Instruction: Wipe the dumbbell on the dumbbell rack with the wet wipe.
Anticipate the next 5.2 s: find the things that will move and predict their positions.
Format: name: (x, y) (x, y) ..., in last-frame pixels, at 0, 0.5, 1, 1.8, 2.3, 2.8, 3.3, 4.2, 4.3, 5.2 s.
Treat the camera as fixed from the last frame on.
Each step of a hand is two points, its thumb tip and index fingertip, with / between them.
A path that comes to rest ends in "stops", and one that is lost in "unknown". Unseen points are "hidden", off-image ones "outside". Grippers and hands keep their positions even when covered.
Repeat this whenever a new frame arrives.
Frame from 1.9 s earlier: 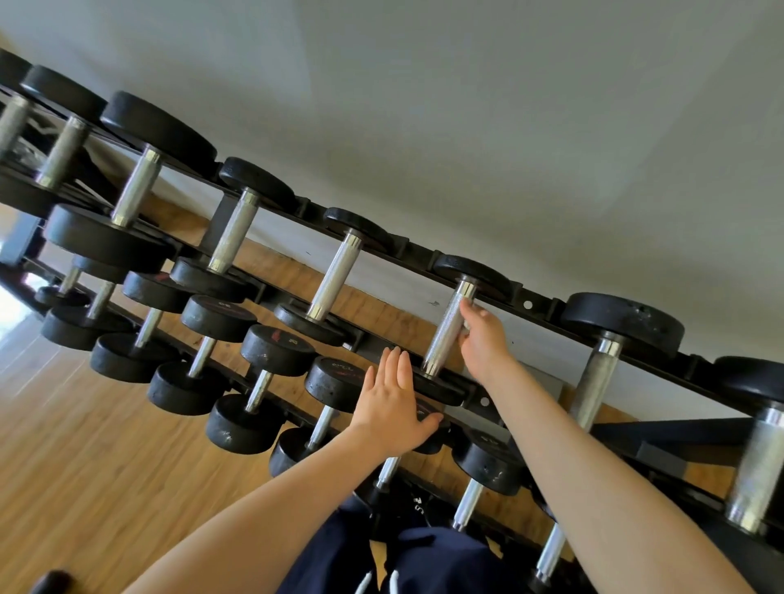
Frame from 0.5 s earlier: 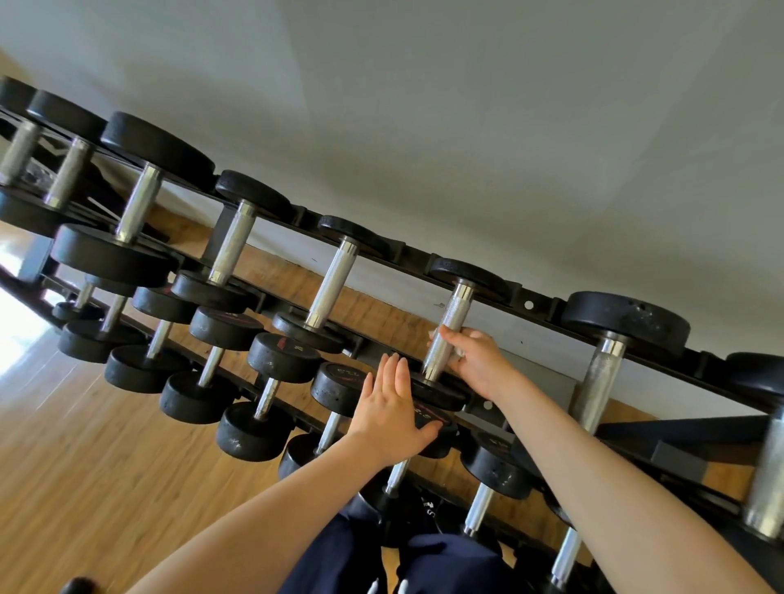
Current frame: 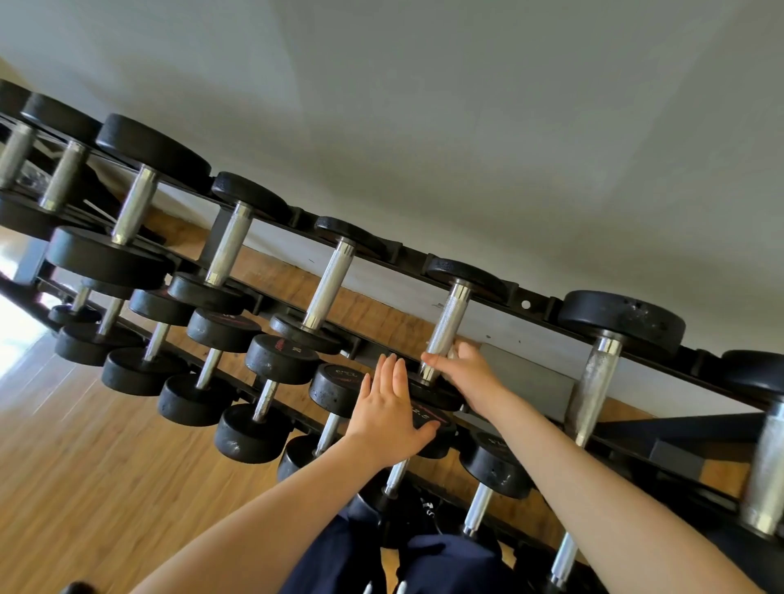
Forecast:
crumpled white wet wipe: (452, 353) (449, 365) (472, 352) (426, 372) hidden hidden hidden (457, 291) (481, 305) (453, 310)
left hand: (438, 415)/(400, 349) (440, 414)/(401, 349) (437, 414)/(400, 349) (438, 415)/(401, 349) (437, 414)/(402, 349) (437, 416)/(401, 349) (444, 405)/(399, 348) (433, 401)/(424, 337) (433, 401)/(423, 335) (432, 410)/(425, 342)
right hand: (419, 354)/(434, 346) (427, 361)/(425, 353) (468, 345)/(451, 339) (431, 382)/(421, 367) (454, 380)/(422, 367) (465, 382)/(432, 374) (464, 357)/(445, 347) (464, 303)/(468, 296) (480, 313)/(487, 307) (468, 338)/(463, 302)

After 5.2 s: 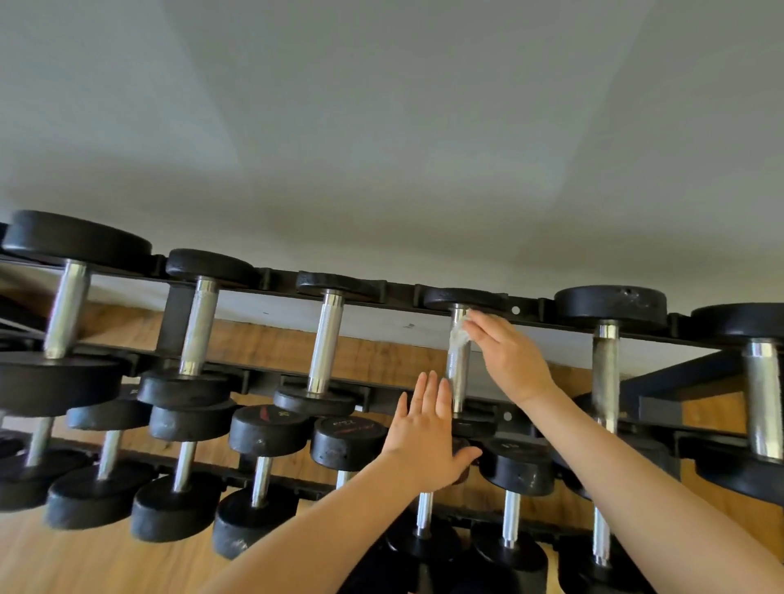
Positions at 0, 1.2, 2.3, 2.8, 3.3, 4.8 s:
crumpled white wet wipe: (459, 334) (692, 308) (632, 303) (620, 315) hidden hidden
left hand: (475, 442)/(444, 375) (667, 357)/(628, 294) (574, 325)/(552, 287) (512, 301)/(485, 295) (502, 296)/(478, 289) (496, 306)/(474, 295)
right hand: (480, 358)/(468, 325) (718, 318)/(705, 299) (630, 320)/(627, 289) (622, 348)/(619, 303) (599, 344)/(588, 306) (604, 325)/(598, 287)

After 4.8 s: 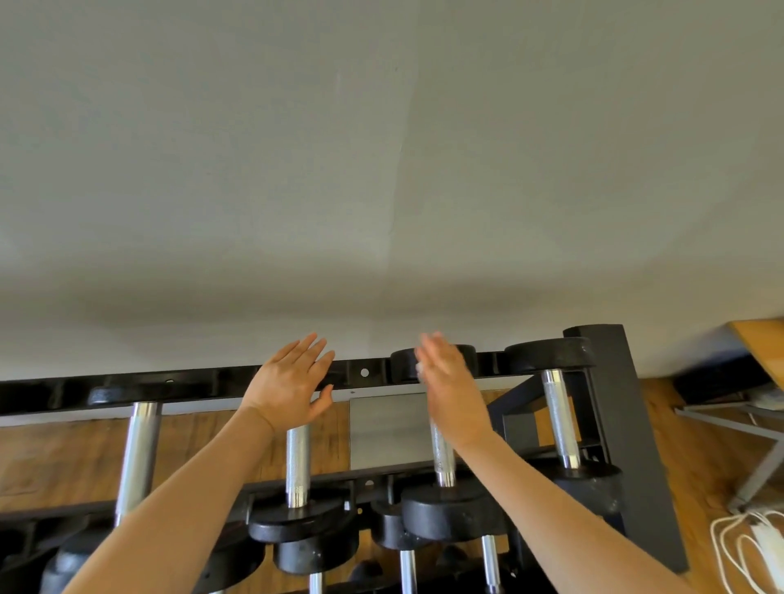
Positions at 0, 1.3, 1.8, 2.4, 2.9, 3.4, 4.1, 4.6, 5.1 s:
crumpled white wet wipe: hidden (457, 515) (462, 498) (447, 498) (454, 486) (470, 484) (473, 512) (458, 487) (427, 428)
left hand: (328, 382)/(314, 369) (429, 544)/(421, 470) (430, 557)/(413, 478) (431, 559)/(408, 475) (428, 562)/(407, 480) (426, 561)/(405, 478) (431, 565)/(400, 481) (457, 558)/(408, 493) (470, 500)/(408, 475)
right hand: (429, 382)/(418, 348) (459, 508)/(447, 489) (439, 557)/(416, 521) (444, 559)/(417, 519) (462, 553)/(429, 513) (470, 539)/(439, 514) (486, 540)/(466, 499) (474, 542)/(441, 519) (443, 437)/(422, 426)

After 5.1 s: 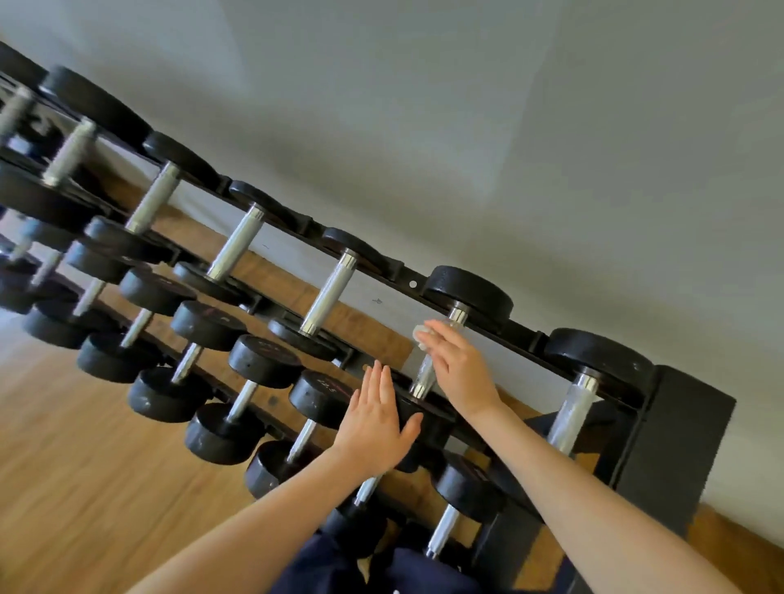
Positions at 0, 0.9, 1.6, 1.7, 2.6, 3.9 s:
right hand: (428, 350)/(417, 331) (443, 390)/(421, 360) (418, 379)/(410, 351) (421, 387)/(412, 367) (406, 359)/(417, 362) (398, 377)/(418, 382)

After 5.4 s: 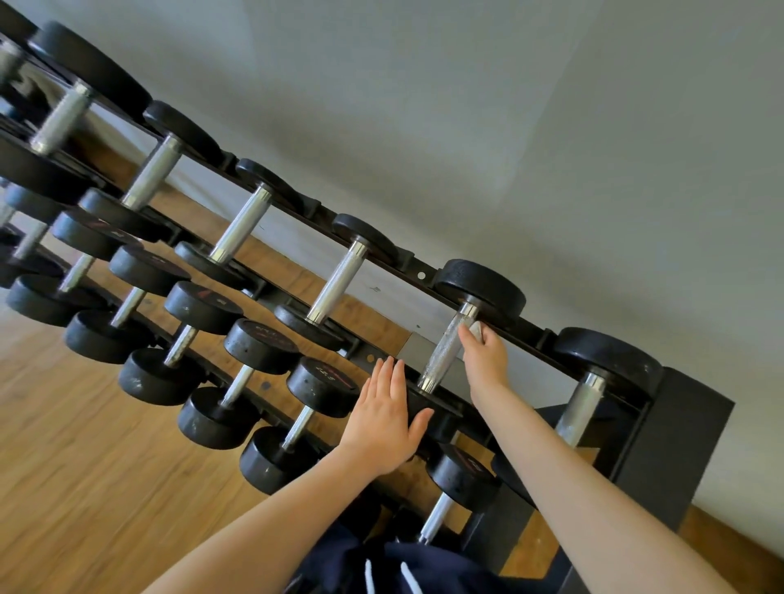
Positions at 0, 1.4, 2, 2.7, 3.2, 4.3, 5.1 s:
crumpled white wet wipe: (475, 332) (444, 361) (465, 343) (447, 348) (446, 352) (476, 353) (467, 305)
left hand: (429, 402)/(400, 352) (413, 368)/(401, 353) stops
right hand: (461, 326)/(468, 322) (443, 356)/(442, 349) (460, 338)/(457, 324) (443, 343)/(444, 340) (436, 349)/(438, 343) (477, 353)/(481, 327) (467, 357)/(458, 313)

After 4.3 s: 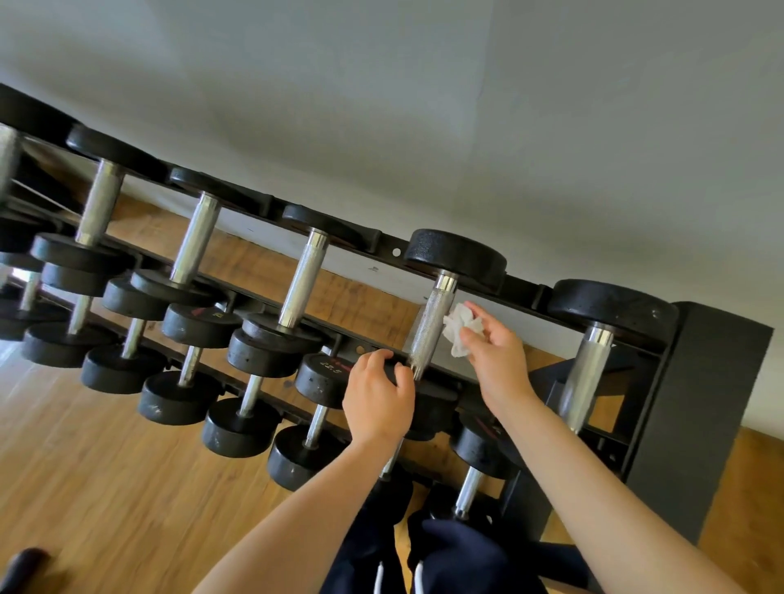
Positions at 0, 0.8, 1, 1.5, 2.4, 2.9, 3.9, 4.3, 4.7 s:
crumpled white wet wipe: (461, 328) (443, 278) (444, 284) (426, 289) (419, 302) (406, 349) (422, 304) (418, 349) (417, 319)
left hand: (394, 359)/(389, 346) (394, 359)/(392, 351) (394, 359)/(391, 350) (395, 359)/(393, 351) (394, 356)/(390, 349) (423, 397)/(356, 356) stops
right hand: (461, 329)/(462, 299) (453, 334)/(434, 288) (447, 339)/(438, 288) (447, 321)/(426, 287) (448, 321)/(420, 302) (442, 374)/(399, 361) (460, 329)/(419, 301) (465, 367)/(422, 350) (448, 345)/(420, 327)

